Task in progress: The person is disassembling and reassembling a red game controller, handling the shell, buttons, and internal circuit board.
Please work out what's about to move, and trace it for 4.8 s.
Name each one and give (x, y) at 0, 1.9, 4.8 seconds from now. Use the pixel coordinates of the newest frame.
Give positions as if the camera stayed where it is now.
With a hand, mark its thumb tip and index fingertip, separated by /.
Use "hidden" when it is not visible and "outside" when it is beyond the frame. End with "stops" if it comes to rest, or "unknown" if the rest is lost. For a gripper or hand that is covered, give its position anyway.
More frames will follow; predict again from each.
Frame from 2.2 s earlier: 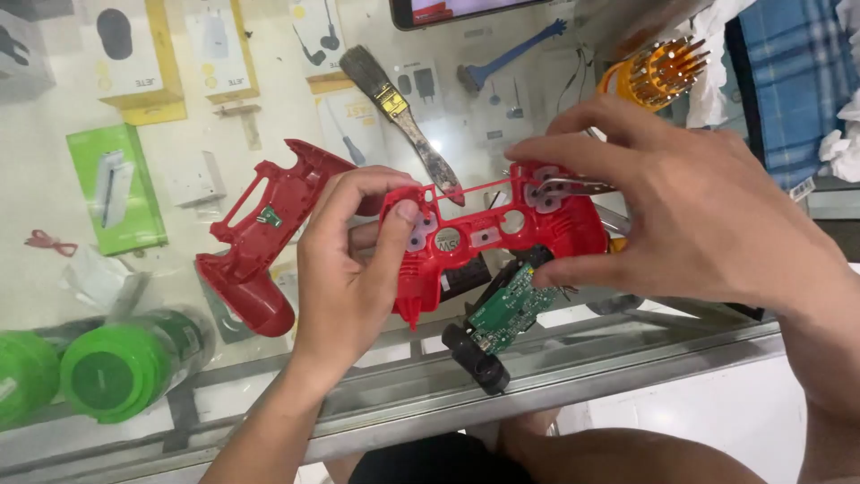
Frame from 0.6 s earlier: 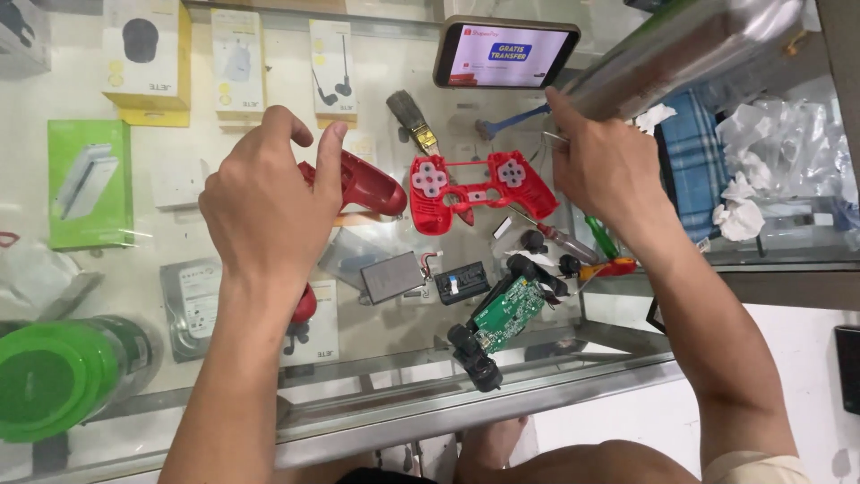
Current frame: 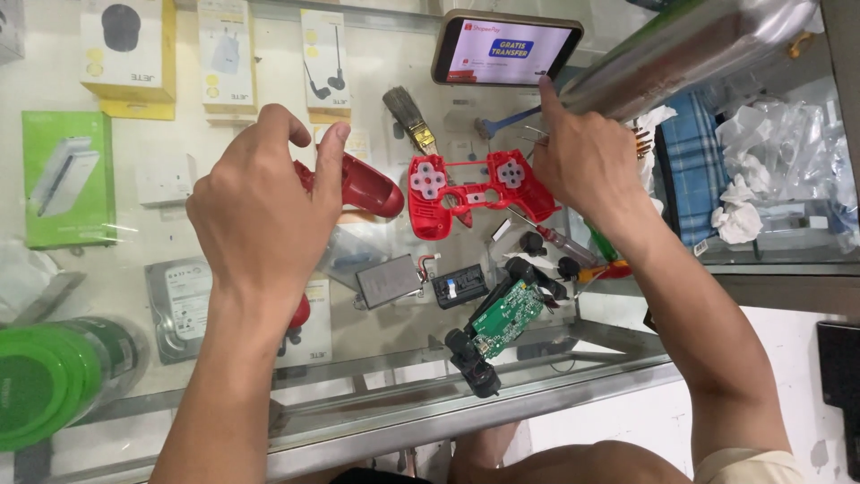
curved metal tweezers: (537, 132) outside (656, 381)
left hand: (340, 125)/(296, 150) (329, 127)/(292, 146) (373, 153)/(359, 160)
right hand: (557, 140)/(550, 73) outside (655, 419)/(728, 414)

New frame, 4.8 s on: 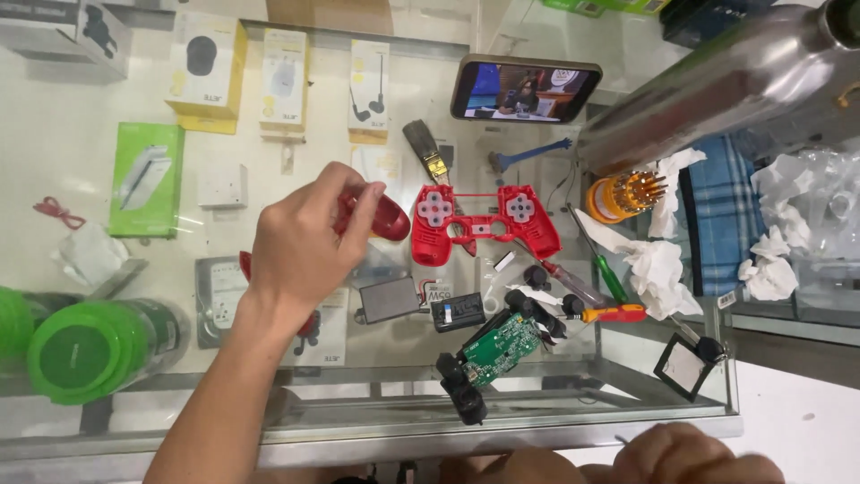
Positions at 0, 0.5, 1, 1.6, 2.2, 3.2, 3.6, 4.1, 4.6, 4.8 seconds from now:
red controller front shell with gray button pads: (481, 226) (484, 226) (482, 229) (497, 289) (479, 268) (457, 246) (455, 242) (471, 275) (479, 289) (484, 295)
curved metal tweezers: (622, 440) (579, 218) (561, 199) (576, 211) (558, 194) (534, 220) stops
left hand: (375, 191)/(363, 196) (454, 271)/(439, 194) (458, 262)/(436, 201) (449, 290)/(449, 215) (448, 288)/(467, 240) (460, 296)/(468, 246) (472, 285)/(456, 214) (486, 324)/(469, 251) (487, 334)/(469, 260) (488, 339)/(472, 263)
right hand: (618, 478)/outside (556, 261)/(577, 204) (525, 221)/(543, 181) (534, 246)/(513, 177) (573, 212)/(550, 176) (585, 216)/(575, 188) (596, 259)/(600, 242) (542, 335)/(530, 307) (545, 346)/(532, 319) (543, 351)/(537, 329)

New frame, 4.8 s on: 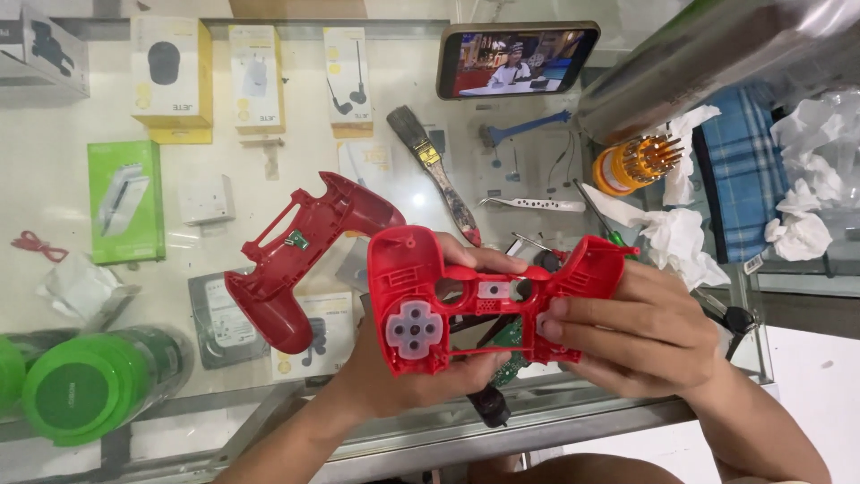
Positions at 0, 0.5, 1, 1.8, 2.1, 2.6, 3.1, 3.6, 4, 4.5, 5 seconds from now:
left hand: (501, 353)/(474, 268) (504, 366)/(474, 273) (506, 360)/(479, 265) (509, 367)/(505, 283) (512, 364)/(501, 279) (509, 355)/(482, 267) (513, 351)/(479, 270) (512, 346)/(468, 263) (513, 345)/(469, 267) stops
right hand: (563, 351)/(554, 329) (566, 360)/(561, 349) (570, 359)/(568, 355) (573, 377)/(553, 352) (580, 378)/(554, 356) (575, 360)/(569, 345) (581, 349)/(577, 350) (583, 363)/(572, 343) (582, 362)/(572, 346) (582, 364)/(589, 346) (582, 381)/(578, 349)

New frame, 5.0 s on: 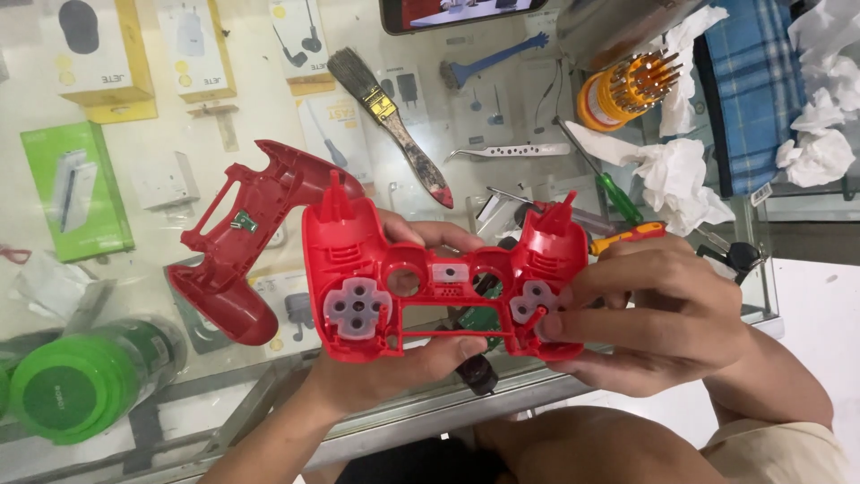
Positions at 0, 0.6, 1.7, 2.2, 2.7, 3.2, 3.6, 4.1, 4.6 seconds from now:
red controller front shell with gray button pads: (447, 278) (446, 277) (444, 291) (450, 298) (452, 301) (452, 305) (454, 304) (458, 312) (460, 312)
left hand: (476, 335)/(421, 252) (473, 335)/(418, 250) (485, 348)/(412, 256) (496, 346)/(476, 261) (493, 351)/(463, 262) (488, 357)/(476, 271) (493, 351)/(477, 277) (488, 363)/(445, 281) (493, 372)/(428, 281)
right hand: (563, 359)/(557, 324) (577, 349)/(560, 327) (574, 346)/(581, 303) (576, 349)/(581, 310) (574, 346)/(578, 305) (573, 351)/(575, 310) (580, 363)/(586, 309) (584, 369)/(596, 318) (582, 366)/(586, 327)

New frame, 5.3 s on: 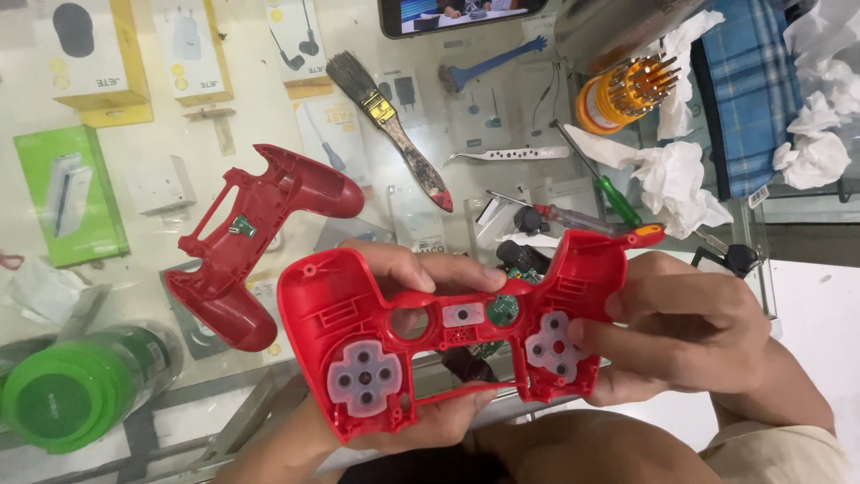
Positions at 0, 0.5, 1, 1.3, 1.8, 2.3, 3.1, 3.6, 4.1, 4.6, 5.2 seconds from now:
left hand: (506, 379)/(433, 288) (483, 381)/(431, 298) (484, 397)/(432, 301) (490, 392)/(433, 300) (490, 388)/(435, 292) (488, 384)/(438, 288) (494, 375)/(486, 284) (499, 370)/(486, 286) (499, 369)/(451, 281) (499, 393)/(435, 295) (499, 384)/(486, 288)
right hand: (590, 371)/(591, 334) (577, 326)/(597, 353) (564, 347)/(584, 375) (578, 362)/(605, 360) (567, 356)/(586, 368) (571, 349)/(570, 355) (556, 345)/(562, 355) (568, 352)/(551, 333) (569, 358)/(556, 333) (573, 351)/(566, 358) (588, 359)/(577, 319)

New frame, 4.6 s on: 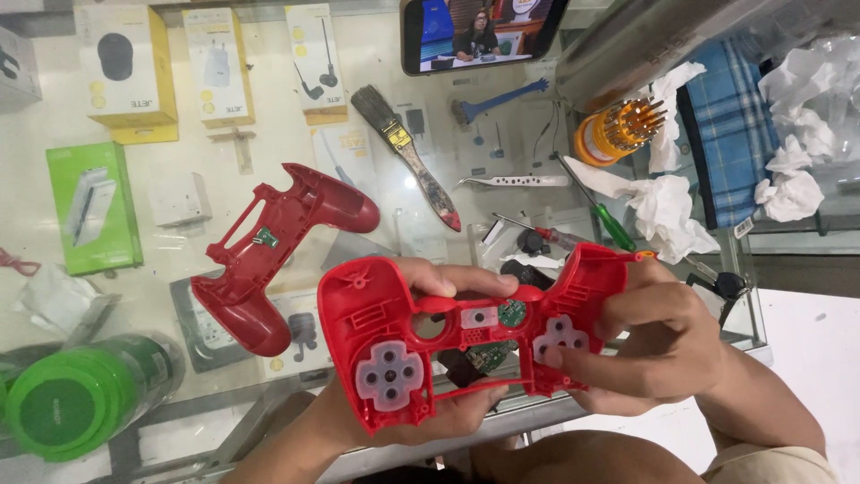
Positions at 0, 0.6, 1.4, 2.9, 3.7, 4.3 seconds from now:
red controller front shell with gray button pads: (477, 324) (474, 326) (473, 326) (473, 310) (498, 324) (524, 352)
left hand: (505, 386)/(451, 294) (504, 382)/(494, 293) (499, 388)/(451, 297) (504, 373)/(448, 280) (510, 389)/(481, 298) (534, 418)/(536, 321)
right hand: (571, 358)/(565, 364) (585, 364)/(575, 328) (566, 359)/(579, 328) (568, 358)/(592, 345) (586, 368)/(621, 343) (545, 344)/(556, 346)

